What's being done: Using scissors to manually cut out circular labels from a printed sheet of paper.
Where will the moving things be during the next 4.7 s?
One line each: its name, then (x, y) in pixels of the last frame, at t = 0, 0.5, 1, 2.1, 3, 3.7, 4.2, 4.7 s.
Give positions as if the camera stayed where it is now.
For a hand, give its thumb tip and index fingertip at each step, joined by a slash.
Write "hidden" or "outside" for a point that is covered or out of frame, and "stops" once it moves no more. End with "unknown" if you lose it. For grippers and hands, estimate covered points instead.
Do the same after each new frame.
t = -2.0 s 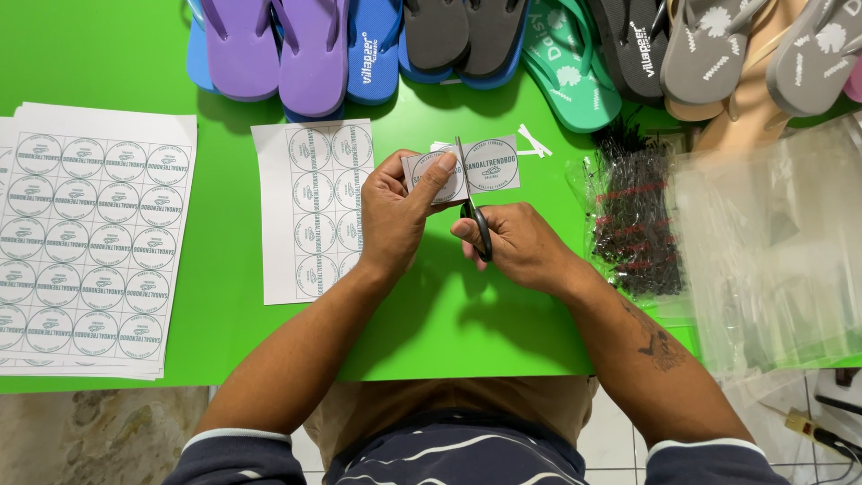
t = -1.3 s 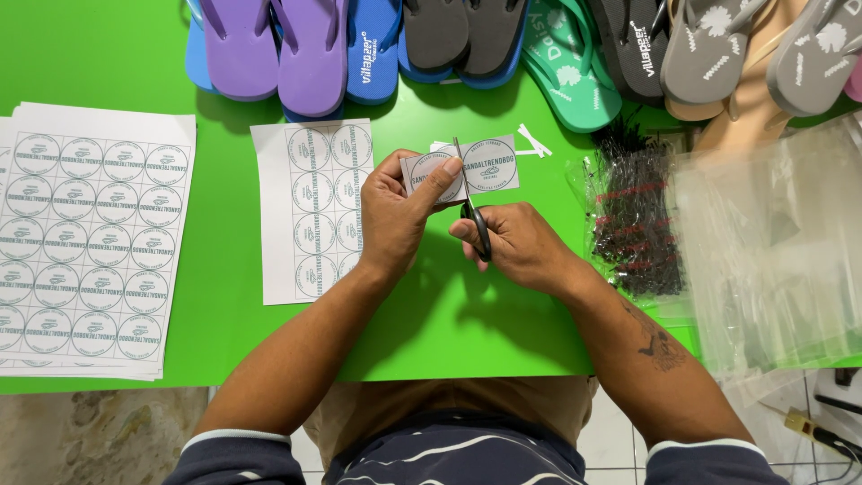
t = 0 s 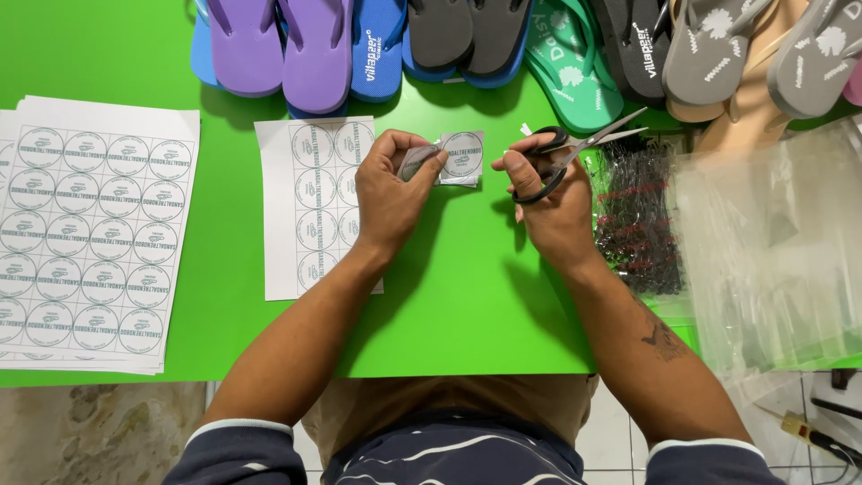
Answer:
black-handled scissors: (567, 154) (529, 161) (564, 165) (488, 185) (475, 201) stops
square paper label with round logo: (419, 160) (421, 157) (460, 157) (430, 122) (440, 136) stops
left hand: (446, 154)/(429, 149) (438, 156)/(429, 150) (477, 180)/(456, 132) (432, 137)/(420, 153) (437, 144)/(419, 162) stops
right hand: (505, 152)/(513, 150) (473, 172)/(479, 164) (486, 161)/(514, 139) (477, 193)/(470, 232) (468, 211)/(470, 255) stops

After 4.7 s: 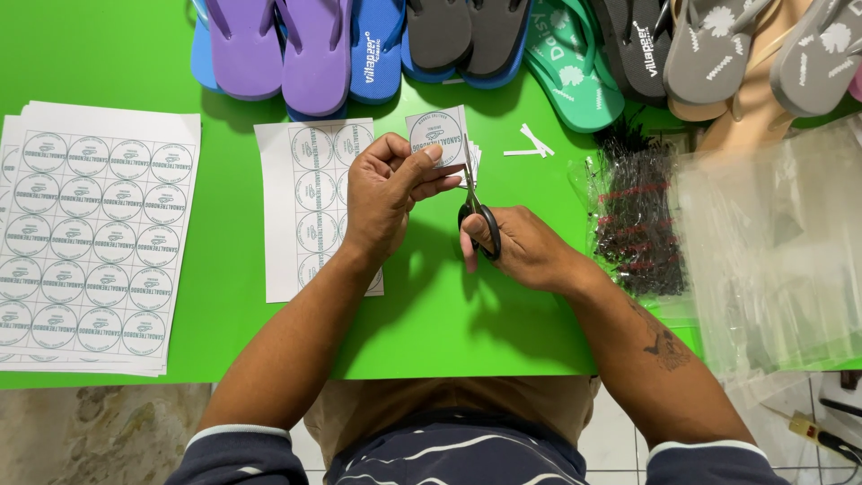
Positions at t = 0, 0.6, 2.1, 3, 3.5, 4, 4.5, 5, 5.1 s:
square paper label with round logo: (436, 137) (435, 136) (430, 148) stops
left hand: (435, 147)/(415, 164) (436, 147)/(416, 163) (445, 146)/(432, 162) stops

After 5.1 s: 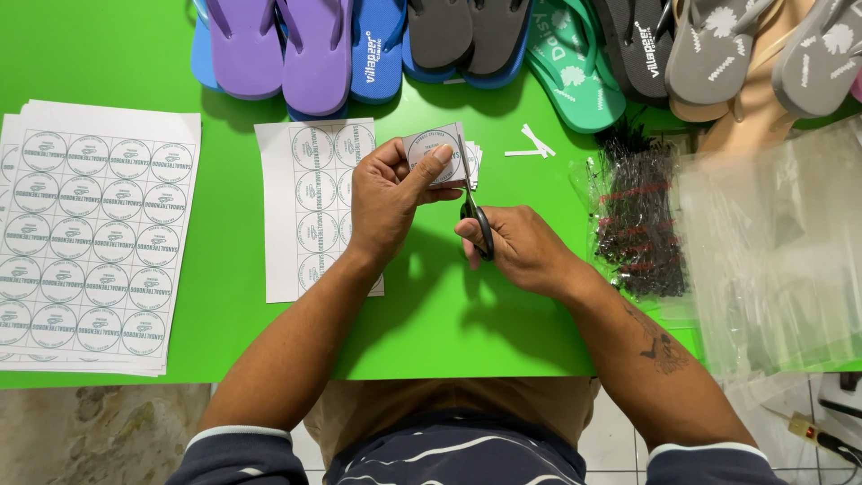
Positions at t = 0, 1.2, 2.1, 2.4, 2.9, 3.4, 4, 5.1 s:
black-handled scissors: (470, 199) (470, 199) (469, 198) (471, 197) (474, 201) (474, 199) (475, 198) (536, 152)
square paper label with round logo: (434, 154) (436, 166) (435, 164) (436, 164) (442, 172) (441, 172) (441, 170) (453, 172)
left hand: (447, 148)/(436, 160) (447, 153)/(440, 165) (448, 152)/(439, 166) (449, 150)/(440, 164) (455, 160)/(443, 170) (453, 158)/(440, 169) (458, 157)/(445, 167) (460, 153)/(454, 156)
right hand: (455, 216)/(470, 256) (454, 217)/(469, 254) (453, 216)/(469, 253) (454, 213)/(468, 252) (458, 215)/(469, 251) (458, 211)/(469, 250) (457, 212)/(470, 252) (518, 152)/(495, 204)

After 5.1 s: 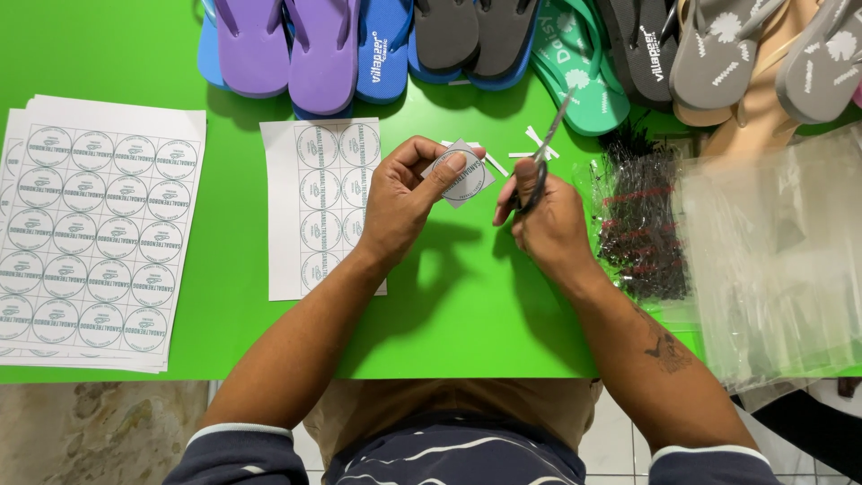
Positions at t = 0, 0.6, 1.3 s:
black-handled scissors: (540, 155) (602, 165) (521, 181)
square paper label with round logo: (458, 174) (482, 181) (457, 165)
left hand: (465, 155)/(459, 158) (473, 176)/(463, 176) (455, 168)/(429, 152)
right hand: (523, 155)/(498, 207) (526, 156)/(565, 149) (473, 198)/(503, 171)

